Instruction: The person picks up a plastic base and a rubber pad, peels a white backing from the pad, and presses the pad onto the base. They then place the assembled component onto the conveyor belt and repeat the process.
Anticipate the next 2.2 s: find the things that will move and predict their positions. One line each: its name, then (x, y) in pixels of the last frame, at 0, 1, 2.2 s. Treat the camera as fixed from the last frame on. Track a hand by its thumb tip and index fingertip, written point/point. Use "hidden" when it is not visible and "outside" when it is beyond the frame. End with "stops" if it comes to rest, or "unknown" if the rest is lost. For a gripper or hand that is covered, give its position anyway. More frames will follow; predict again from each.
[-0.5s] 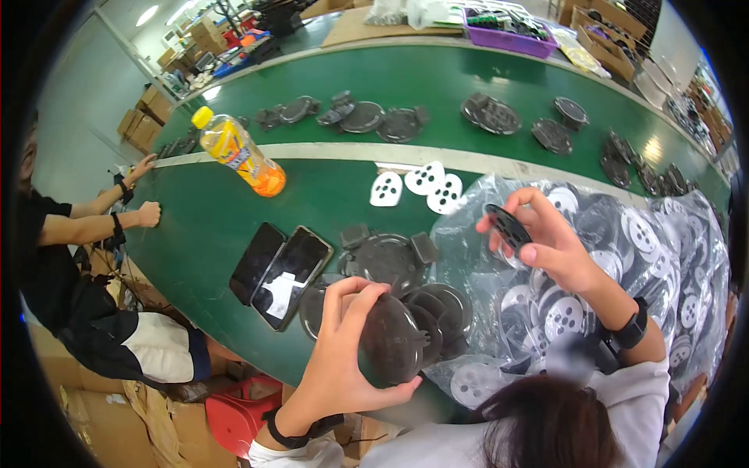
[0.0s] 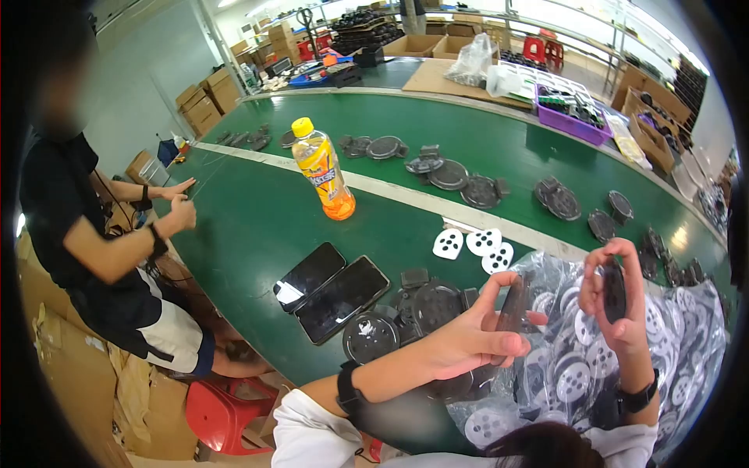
black oval rubber pad: (613, 290) (554, 323) (581, 345)
left hand: (513, 344)/(523, 278) (495, 319)/(500, 274) (495, 342)/(493, 317)
right hand: (618, 334)/(607, 240) (562, 325)/(561, 298) (586, 341)/(585, 324)

